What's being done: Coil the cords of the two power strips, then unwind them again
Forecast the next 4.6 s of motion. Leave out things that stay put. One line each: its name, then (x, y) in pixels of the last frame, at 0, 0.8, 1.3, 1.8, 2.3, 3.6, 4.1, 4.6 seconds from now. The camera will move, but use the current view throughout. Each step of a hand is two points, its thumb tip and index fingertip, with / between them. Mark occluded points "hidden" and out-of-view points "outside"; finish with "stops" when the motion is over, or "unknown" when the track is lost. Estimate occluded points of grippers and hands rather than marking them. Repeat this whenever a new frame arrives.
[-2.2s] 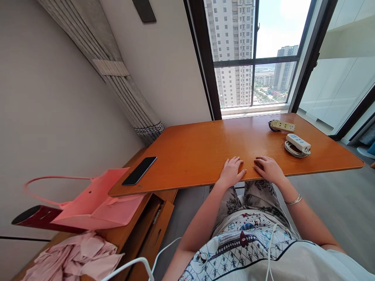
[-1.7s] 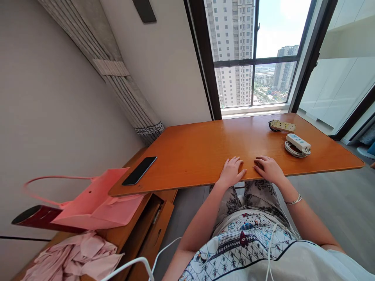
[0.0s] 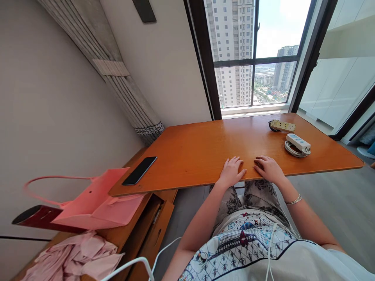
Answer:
white power strip with white cord: (298, 143) (298, 143) (298, 141) (298, 138) (282, 142) (303, 140) (349, 149) (349, 151)
right hand: (254, 165)/(253, 162) (284, 149)/(281, 145) (296, 144)/(301, 143) (296, 147)/(302, 142) (279, 153)/(286, 141) (294, 142)/(300, 139) (337, 146)/(346, 146) (337, 146)/(350, 149)

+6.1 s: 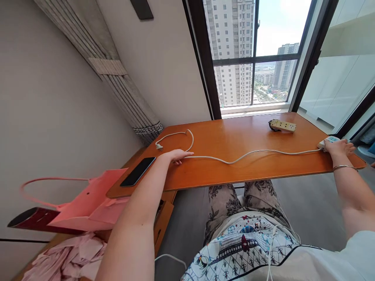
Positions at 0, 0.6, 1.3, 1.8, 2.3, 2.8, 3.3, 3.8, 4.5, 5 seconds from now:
white power strip with white cord: (329, 142) (327, 141) (325, 141) (325, 141) (325, 141) (325, 141) (325, 141) (325, 141) (325, 141) (312, 139)
yellow power strip with black cord: (284, 125) (282, 125) (267, 118) (270, 93) (322, 76) (336, 131) (341, 153) (329, 147) stops
left hand: (194, 155)/(186, 158) (189, 144)/(179, 144) (216, 139)/(214, 133) (214, 128)/(213, 131) (221, 157)/(226, 157) (172, 137)/(175, 138) (169, 154)/(171, 155) (174, 158)/(178, 155) (228, 161)/(230, 158) (222, 159)/(219, 161)
right hand: (324, 139)/(340, 141) (284, 131)/(290, 122) (271, 125)/(272, 116) (272, 107)/(276, 96) unknown

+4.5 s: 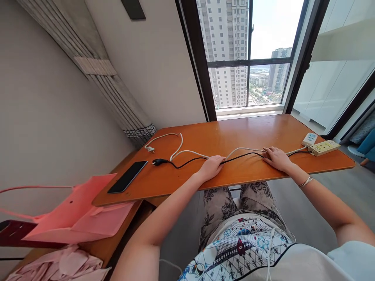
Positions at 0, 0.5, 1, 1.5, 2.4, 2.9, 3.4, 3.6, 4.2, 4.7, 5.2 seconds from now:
white power strip with white cord: (309, 140) (305, 140) (306, 139) (306, 140) (306, 140) (306, 140) (306, 140) (306, 140) (303, 141) (275, 145) (249, 152)
yellow power strip with black cord: (324, 147) (323, 147) (324, 148) (323, 148) (323, 148) (323, 148) (323, 148) (323, 148) (319, 149) (277, 154) (262, 154)
left hand: (223, 164)/(226, 160) (218, 161)/(215, 164) (216, 160)/(218, 160) (214, 162)/(220, 155) (206, 154)/(207, 150) (206, 154)/(207, 152) (207, 155)/(209, 153) (215, 161)/(216, 155) (217, 156)/(218, 149) (210, 131)/(208, 126) (234, 146)/(231, 144)
right hand: (263, 158)/(263, 149) (267, 154)/(270, 156) (271, 153)/(273, 155) (270, 154)/(270, 151) (261, 163)/(261, 164) (261, 163)/(261, 165) (260, 162)/(260, 163) (251, 158)/(248, 149) (233, 136)/(236, 138) (237, 50)/(240, 49) (244, 4)/outside

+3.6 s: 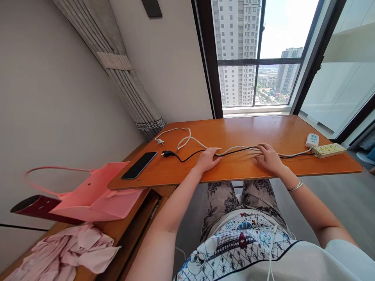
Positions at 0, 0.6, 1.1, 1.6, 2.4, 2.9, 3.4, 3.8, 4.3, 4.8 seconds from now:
white power strip with white cord: (312, 141) (309, 141) (280, 144) (254, 149) (249, 146) (246, 147) (237, 151) (230, 152) hidden hidden
yellow power strip with black cord: (329, 150) (324, 150) (281, 153) (266, 153) (250, 156) (246, 157) (238, 163) (207, 169) (237, 160) (252, 173)
left hand: (220, 157)/(220, 151) (222, 152)/(223, 145) (217, 127)/(215, 122) (239, 142)/(237, 141) (235, 131)/(235, 133) (234, 135)/(234, 135) (232, 141)/(230, 141) (200, 110)/(205, 131) (225, 118)/(225, 133) (215, 127)/(246, 142)
right hand: (255, 156)/(253, 147) (238, 133)/(241, 135) (249, 49)/(251, 48) (259, 4)/outside (273, 4)/(281, 17) outside/(318, 0) outside (305, 79)/(307, 84) (271, 150)/(282, 152) (236, 97)/(245, 119)

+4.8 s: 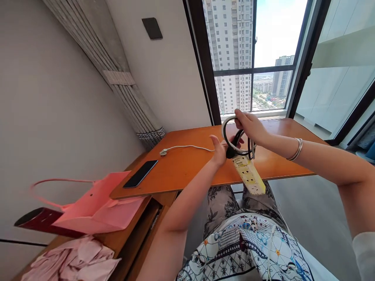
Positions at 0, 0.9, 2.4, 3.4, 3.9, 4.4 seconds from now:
white power strip with white cord: hidden hidden (247, 167) hidden hidden (263, 159)
yellow power strip with black cord: (249, 175) (240, 177) (234, 174) (245, 172) (263, 170) (264, 181)
left hand: (210, 133)/(241, 145) (242, 147)/(241, 149) (244, 144)/(243, 140) (245, 144)/(240, 129) (245, 137)/(241, 123) (241, 143)/(240, 134)
right hand: (228, 105)/(239, 124) (242, 140)/(237, 133) (251, 139)/(248, 129) (248, 136)/(249, 136) (239, 129)/(242, 128) (239, 127)/(242, 126)

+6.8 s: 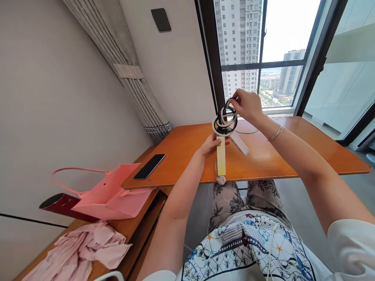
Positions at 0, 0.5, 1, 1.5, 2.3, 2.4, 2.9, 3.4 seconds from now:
white power strip with white cord: (239, 143) (237, 143) (212, 143) (191, 148) (184, 149) (184, 148) (184, 147) hidden
yellow power strip with black cord: (221, 155) (227, 149) (204, 144) (186, 149) (179, 147) (179, 147) (179, 146) (181, 142)
right hand: (231, 99)/(231, 99) (235, 93)/(237, 95) (228, 125)/(231, 118) (235, 151)/(234, 143) (255, 165)/(253, 158) stops

